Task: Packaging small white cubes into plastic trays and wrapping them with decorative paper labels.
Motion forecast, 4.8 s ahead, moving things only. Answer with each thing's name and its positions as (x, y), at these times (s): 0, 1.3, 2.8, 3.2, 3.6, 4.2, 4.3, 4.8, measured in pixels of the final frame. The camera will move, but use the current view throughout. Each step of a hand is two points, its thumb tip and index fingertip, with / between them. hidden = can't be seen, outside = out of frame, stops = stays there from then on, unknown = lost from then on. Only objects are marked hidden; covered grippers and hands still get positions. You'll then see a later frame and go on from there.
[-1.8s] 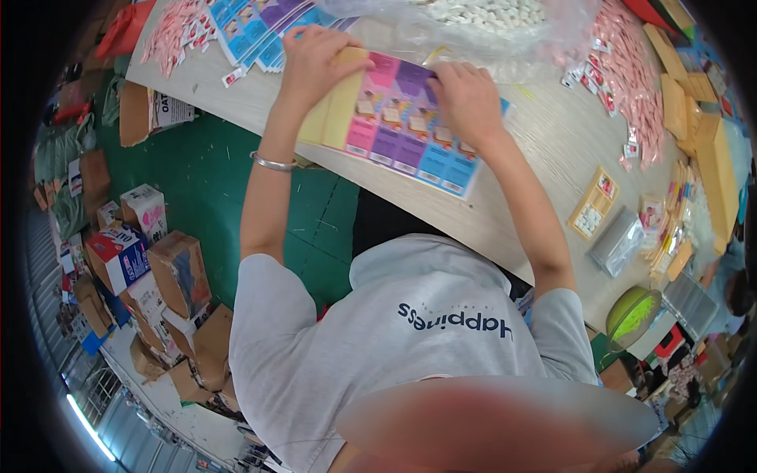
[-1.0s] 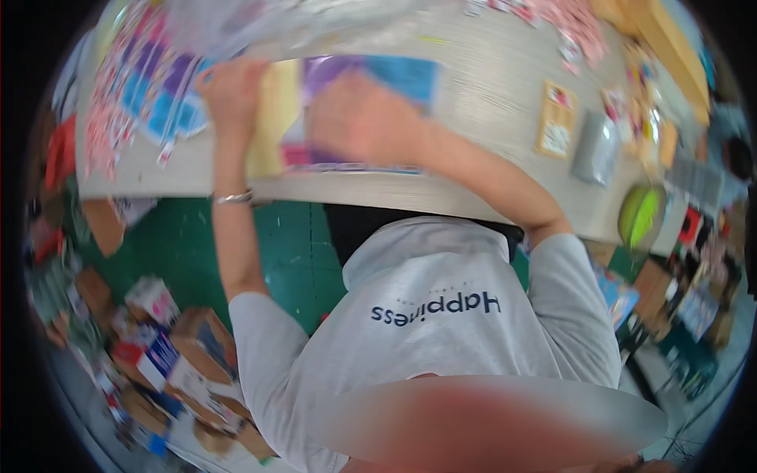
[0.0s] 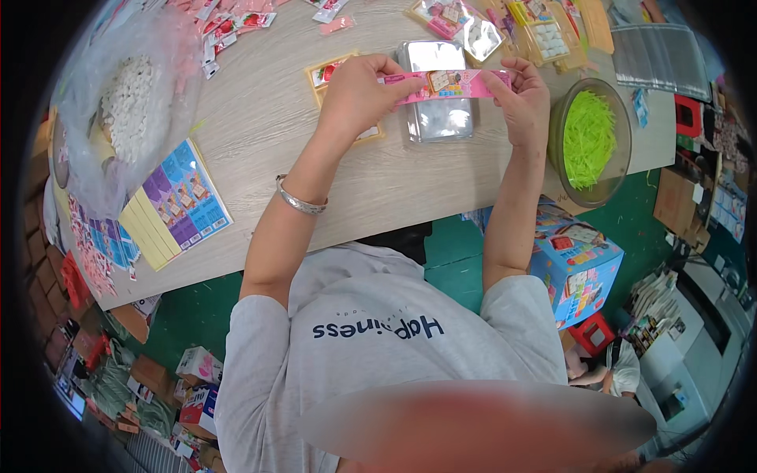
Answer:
pink label strip: (445, 84) (351, 93) (292, 254) (289, 253) (261, 271) (300, 300) (293, 294) (469, 55)
filled yellow tray with strawberry packet: (337, 92) (337, 92) (278, 266) (278, 266) (281, 290) (277, 319) (276, 318) (465, 70)
left hand: (423, 84)/(402, 87) (336, 94)/(328, 104) (279, 276)/(280, 256) (272, 272)/(268, 248) (263, 299)/(237, 294) (273, 324)/(275, 326) (273, 322)/(276, 323) (365, 124)/(340, 55)
right hand: (482, 72)/(499, 60) (378, 71)/(381, 51) (295, 241)/(285, 216) (285, 258)/(275, 235) (288, 285)/(281, 276) (290, 323)/(284, 321) (287, 318)/(281, 318) (494, 62)/(485, 56)

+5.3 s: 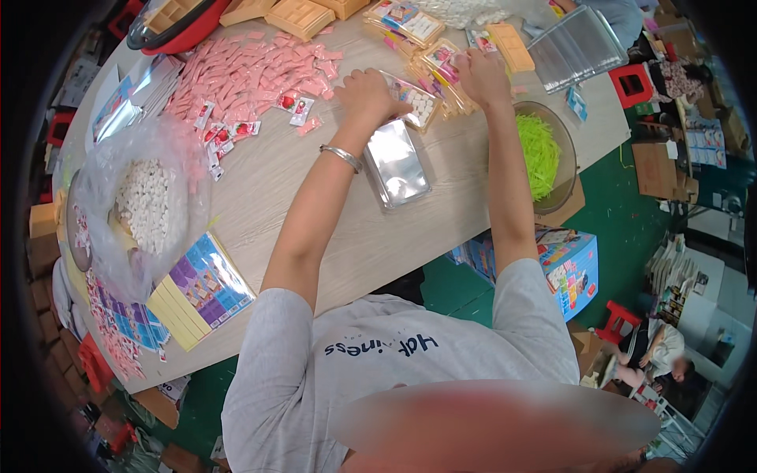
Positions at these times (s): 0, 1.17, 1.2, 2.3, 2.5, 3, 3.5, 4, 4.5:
wrapped tray of white cubes: (409, 101) (408, 102) (408, 102) (405, 97) (406, 94) (394, 77) stops
stack of empty yellow trays: (511, 47) (511, 47) (511, 47) (511, 47) (511, 47) (511, 47) (512, 46) (512, 45) (520, 34)
left hand: (407, 108)/(368, 81) (431, 75)/(409, 48) (434, 73)/(410, 48) (401, 106)/(380, 72) (403, 114)/(399, 62) (393, 83)/(385, 45) (531, 414)/(558, 397) (268, 238)/(279, 227) (277, 229)/(280, 215)
right hand: (453, 59)/(466, 55) (464, 60)/(480, 59) (461, 65)/(479, 62) (438, 87)/(469, 56) (439, 87)/(473, 52) (430, 72)/(469, 36) outside (508, 29)/(522, 31) (518, 50)/(528, 49)

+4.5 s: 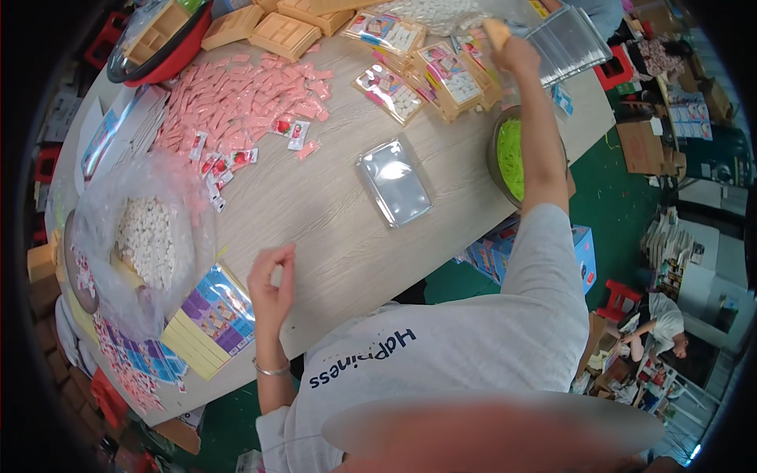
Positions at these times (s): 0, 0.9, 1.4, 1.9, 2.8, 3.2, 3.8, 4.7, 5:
stack of empty yellow trays: (499, 37) (257, 302) (251, 306) (256, 291) (260, 280) (263, 279) (289, 236) (274, 279) (266, 286)
yellow compartment tray: hidden (238, 309) (242, 252) (268, 230) (268, 230) (268, 230) (304, 221) (307, 212) (307, 212)
yellow compartment tray: hidden hidden hidden hidden hidden (262, 245) (232, 281) stops
left hand: (289, 259)/(290, 245) (230, 301)/(254, 271) (216, 312)/(245, 280) (231, 295)/(253, 271) (232, 295)/(265, 265) (235, 284)/(257, 259) (298, 265)/(267, 232) (246, 302)/(276, 266) (240, 299)/(256, 273)
right hand: (499, 52)/(508, 50) (275, 306)/(277, 303) (261, 248)/(270, 243) (267, 308)/(271, 306) (272, 304)/(275, 299) (284, 270)/(288, 269) (316, 243)/(327, 241) (286, 317)/(286, 314) (308, 266)/(313, 265)

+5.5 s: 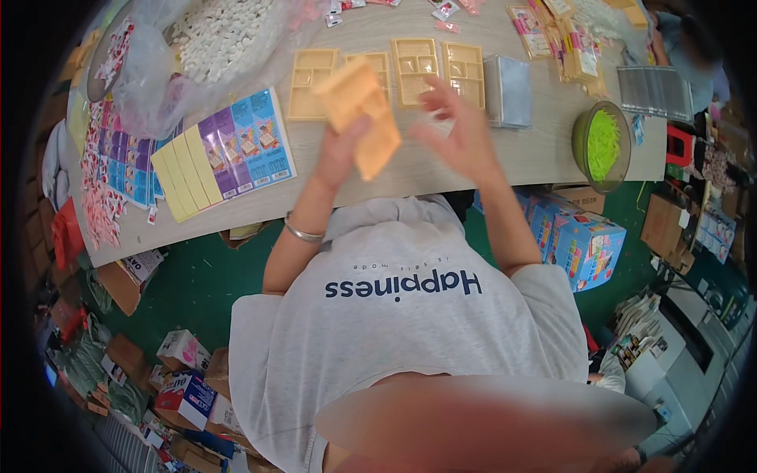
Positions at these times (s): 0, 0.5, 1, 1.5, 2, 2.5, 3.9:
stack of empty yellow trays: (360, 117) (532, 13) outside stops
yellow compartment tray: (416, 72) (416, 72) (415, 61) (405, 63) (394, 75) (404, 68) (370, 83)
yellow compartment tray: (369, 78) (369, 78) (366, 70) (356, 69) (347, 81) (359, 78) (322, 95)
yellow compartment tray: (464, 77) (464, 77) (460, 76) (456, 86) (445, 67) (446, 71) (404, 89)
left hand: (359, 112)/(369, 86) (375, 118)/(361, 60) (381, 103)/(367, 55) (404, 99)/(403, 61) (390, 115)/(387, 73) (367, 115)/(348, 67) (184, 15)/(194, 17)
right hand: (416, 123)/(431, 82) (545, 17)/(561, 8) (409, 86)/(429, 53) (432, 94)/(450, 62) (429, 72)/(444, 45) (392, 99)/(398, 60) outside

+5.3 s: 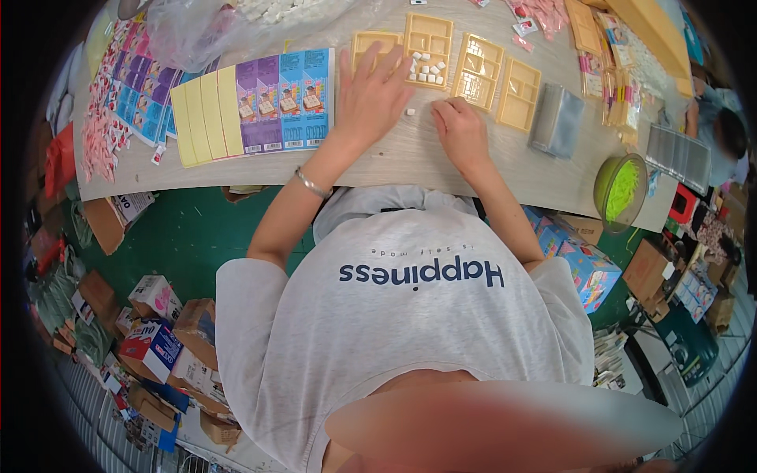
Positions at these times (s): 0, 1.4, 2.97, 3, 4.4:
left hand: (412, 91)/(405, 61) (373, 97)/(336, 60) (379, 76)/(367, 59) (378, 74)/(366, 59) (403, 107)/(398, 64)
right hand: (436, 110)/(437, 103) outside (437, 47)/(438, 38) (442, 46)/(442, 36) (430, 83)/(430, 71)

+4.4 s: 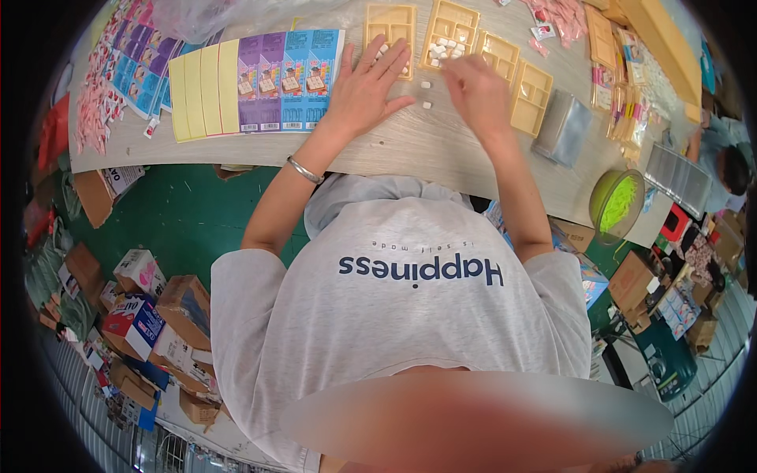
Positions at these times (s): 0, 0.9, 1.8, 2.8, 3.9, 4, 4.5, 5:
handful of white cubes: hidden hidden hidden (517, 84) (496, 88) (499, 88) (494, 85) hidden
left hand: (410, 97)/(410, 53) (460, 83)/(458, 31) (370, 50)/(366, 32) (448, 89)/(455, 52) (461, 101)/(464, 93) (483, 90)/(486, 70) (475, 111)/(477, 58) (491, 139)/(504, 85)
right hand: (441, 76)/(442, 64) (499, 78)/(501, 62) outside (503, 82)/(505, 70) (490, 94)/(497, 78) (500, 93)/(507, 79) (523, 116)/(526, 105) (527, 145)/(535, 132)

